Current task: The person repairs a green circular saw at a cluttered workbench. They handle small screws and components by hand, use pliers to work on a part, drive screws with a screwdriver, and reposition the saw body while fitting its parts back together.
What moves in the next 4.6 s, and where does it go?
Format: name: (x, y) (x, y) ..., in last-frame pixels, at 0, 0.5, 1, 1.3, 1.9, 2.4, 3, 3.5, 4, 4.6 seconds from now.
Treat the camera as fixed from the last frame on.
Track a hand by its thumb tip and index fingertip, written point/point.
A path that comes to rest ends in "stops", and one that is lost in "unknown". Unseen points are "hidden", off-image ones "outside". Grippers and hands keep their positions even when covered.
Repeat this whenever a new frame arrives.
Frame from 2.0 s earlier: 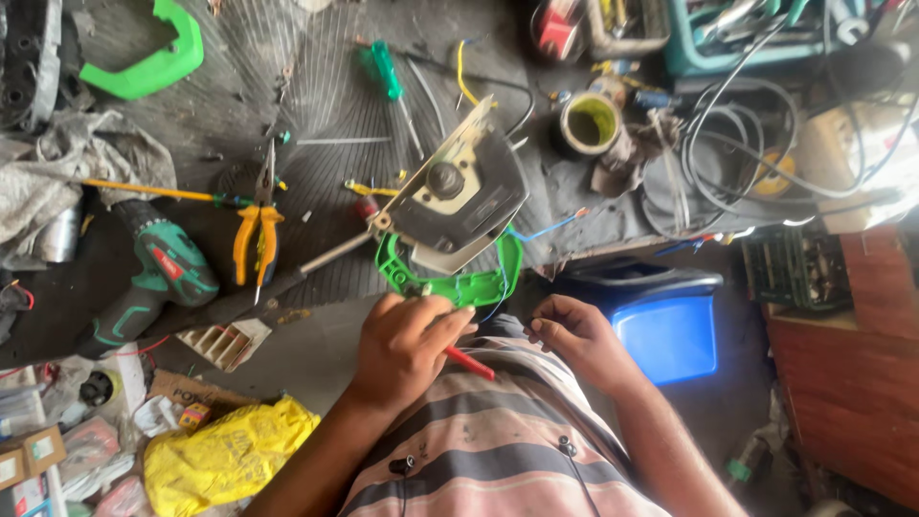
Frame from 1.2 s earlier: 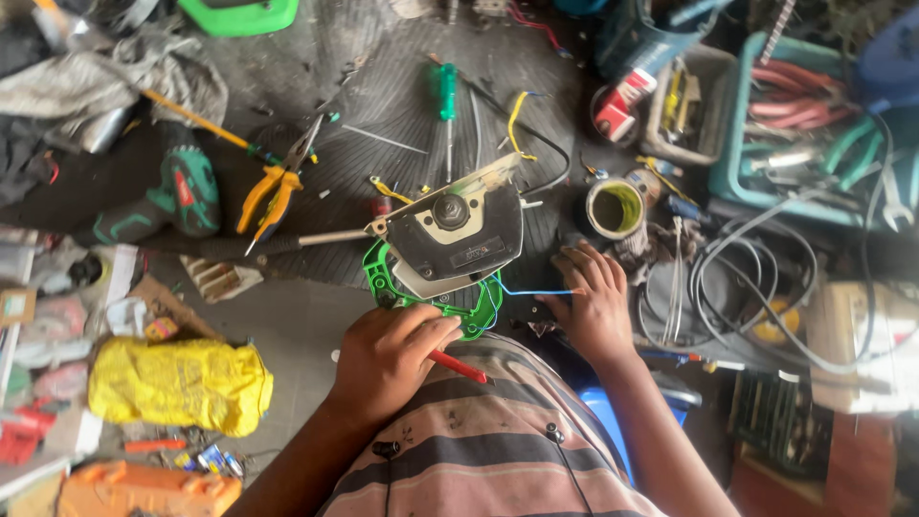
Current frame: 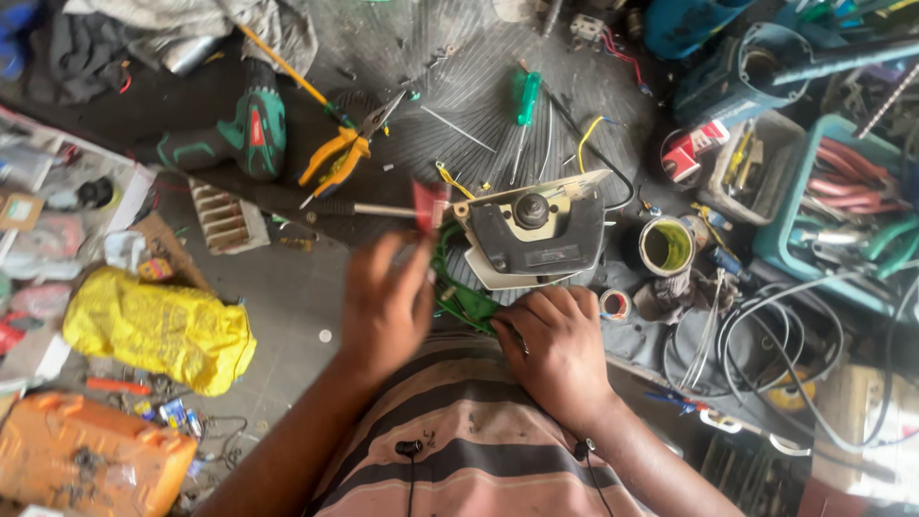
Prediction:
red utility knife: (427, 208) (388, 179) stops
left hand: (423, 279)/(426, 233) (400, 249)/(404, 202) (471, 357)/(501, 338) (492, 355)/(517, 339) (498, 293)/(481, 285) (485, 348)/(491, 331) (477, 356)/(503, 307) (501, 360)/(523, 300) (473, 359)/(490, 327) (477, 346)/(466, 334)
right hand: (498, 327)/(504, 321) (503, 344)/(508, 323) (534, 368)/(545, 345) (521, 351)/(535, 317) (527, 347)/(530, 332) (520, 326)/(521, 312) (527, 353)/(551, 301) (534, 356)/(538, 309) (502, 362)/(519, 310) (498, 360)/(507, 314)

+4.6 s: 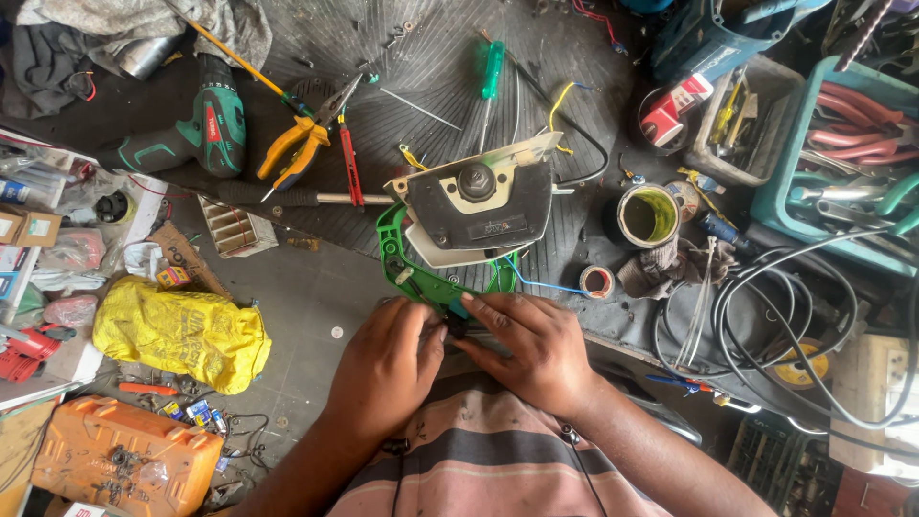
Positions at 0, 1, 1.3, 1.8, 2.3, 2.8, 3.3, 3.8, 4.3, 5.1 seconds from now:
thin blue wire: (546, 286) (546, 286) (546, 286) (546, 286) (546, 286) (546, 286) (546, 286) (546, 286) (546, 286) (545, 308)
left hand: (440, 332)/(427, 320) (438, 325)/(433, 307) (434, 326)/(426, 317) (437, 305)/(425, 318) (433, 327)/(432, 304) (431, 326)/(420, 315) (441, 315)/(430, 321) (434, 322)/(433, 308) (409, 315)/(423, 312) (555, 356)/(561, 352)
right hand: (463, 346)/(466, 296) (461, 341)/(466, 282) (458, 342)/(455, 290) (458, 341)/(460, 281) (456, 338)/(464, 279) (453, 339)/(457, 285) (459, 341)/(463, 284) (458, 340)/(465, 283) (572, 307)/(585, 279) (583, 381)/(583, 387)

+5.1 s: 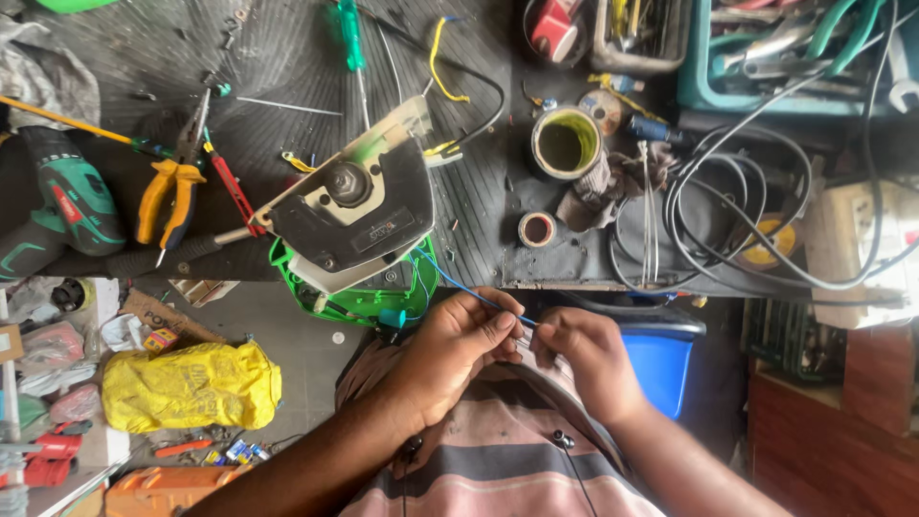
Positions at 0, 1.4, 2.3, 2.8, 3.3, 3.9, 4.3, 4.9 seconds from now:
thin blue wire: (462, 287) (459, 316) (422, 263) (437, 272) (434, 274) (437, 272) (436, 273) (465, 281)
left hand: (507, 320)/(514, 313) (493, 333)/(489, 305) (494, 321)/(489, 306) (515, 328)/(510, 317) (513, 318)/(508, 304) (519, 317)/(509, 306) (509, 322)/(500, 313) (470, 315)/(536, 304)
right hand: (544, 335)/(547, 340) (508, 305)/(508, 298) (515, 319)/(513, 312) (530, 323)/(533, 319) (526, 321)/(541, 310) (532, 320)/(531, 319) (552, 346)/(557, 338) (527, 373)/(526, 351)

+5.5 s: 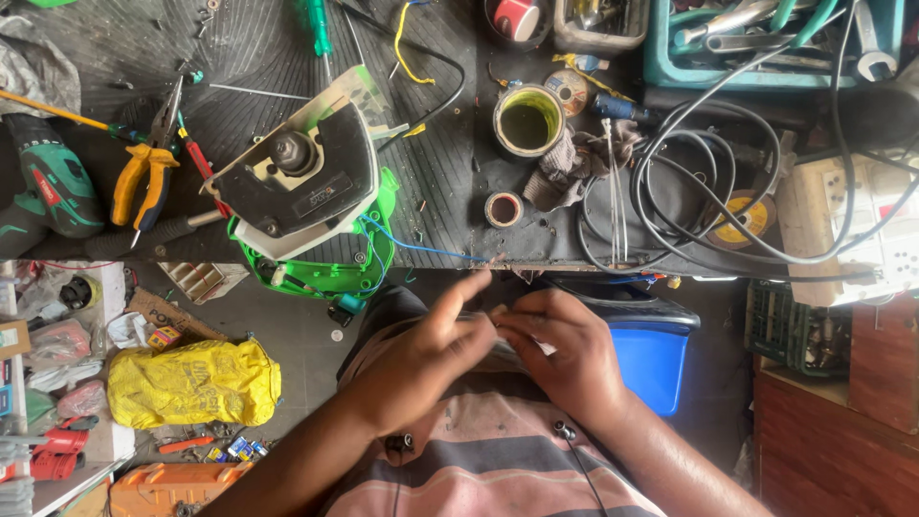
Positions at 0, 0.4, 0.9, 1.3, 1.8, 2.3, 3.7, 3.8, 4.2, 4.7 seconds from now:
thin blue wire: (427, 250) (385, 230) (384, 233) (382, 233) (380, 230) (381, 227) hidden hidden hidden hidden
left hand: (493, 331)/(490, 275) (484, 287)/(479, 254) (476, 273)/(479, 260) (473, 264)/(471, 251) (473, 267)/(468, 248) (469, 260)/(466, 241) (404, 262)/(402, 257) (405, 269)/(400, 263) (396, 289)/(390, 277) (400, 286)/(385, 276)
right hand: (507, 336)/(504, 316) (514, 289)/(516, 274) (514, 272)/(500, 273) (501, 271)/(503, 259) (491, 267)/(500, 249) (482, 271)/(490, 248) (437, 282)/(442, 266) (437, 282)/(441, 268) (429, 292)/(432, 281) (410, 295)/(418, 273)

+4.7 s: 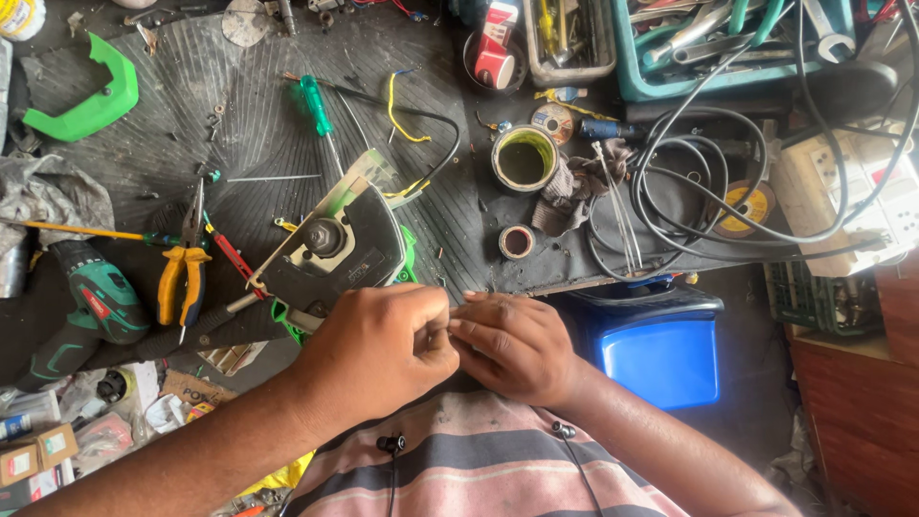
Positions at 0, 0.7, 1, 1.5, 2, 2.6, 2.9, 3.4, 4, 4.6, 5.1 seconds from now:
left hand: (442, 337)/(427, 330) (454, 338)/(445, 351) (451, 338)/(440, 349) (460, 342)/(438, 343) (448, 346)/(434, 346) (447, 380)/(452, 377) (445, 381)/(447, 385) (457, 385)/(448, 393) (470, 397)/(456, 397) (456, 377)/(438, 387) (457, 387)/(438, 356)
right hand: (451, 342)/(456, 323) (478, 340)/(471, 327) (470, 337)/(473, 329) (472, 350)/(474, 332) (461, 348)/(447, 332) (451, 374)/(453, 359) (454, 376)/(450, 366) (465, 381)/(458, 370) (475, 387)/(469, 375) (467, 370)/(454, 360) (459, 365)/(459, 354)

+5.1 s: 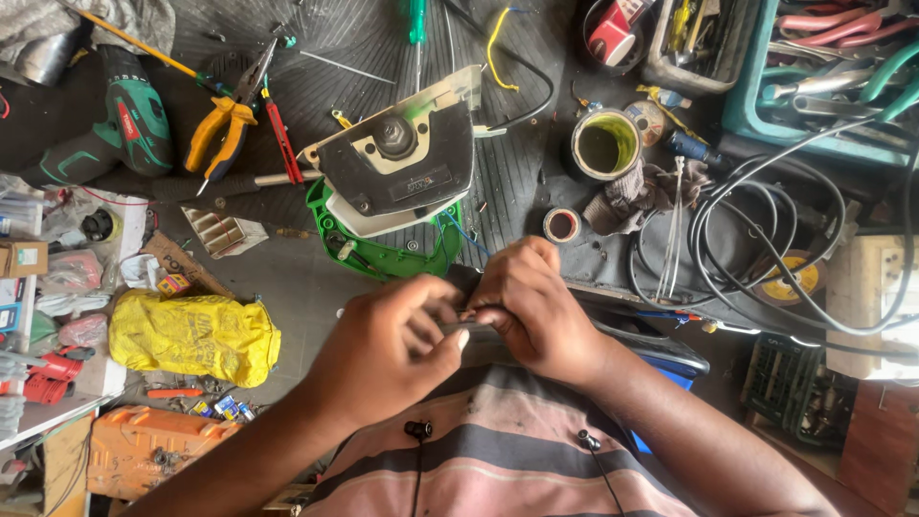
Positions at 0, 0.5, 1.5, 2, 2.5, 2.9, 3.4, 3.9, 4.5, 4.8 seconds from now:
yellow-handled long-nose pliers: (231, 115) (231, 115) (231, 115) (231, 115) (231, 115) (228, 112) (217, 191) (327, 311) (398, 320) (407, 318)
left hand: (461, 339)/(451, 303) (454, 328)/(456, 337) (448, 310)/(435, 303) (425, 314)/(425, 324) (429, 327)/(421, 321) (258, 167)/(209, 110) (248, 233)/(253, 204) (345, 329)/(334, 290) (377, 318)/(372, 272) (382, 311)/(378, 270)
right hand: (472, 318)/(477, 308) (482, 325)/(470, 312) (460, 313)/(459, 290) (461, 318)/(430, 305) (467, 308)/(469, 295) (450, 307)/(456, 295) (440, 310)/(445, 286) (438, 315)/(429, 292) (452, 323)/(443, 313) (459, 319)/(450, 311)

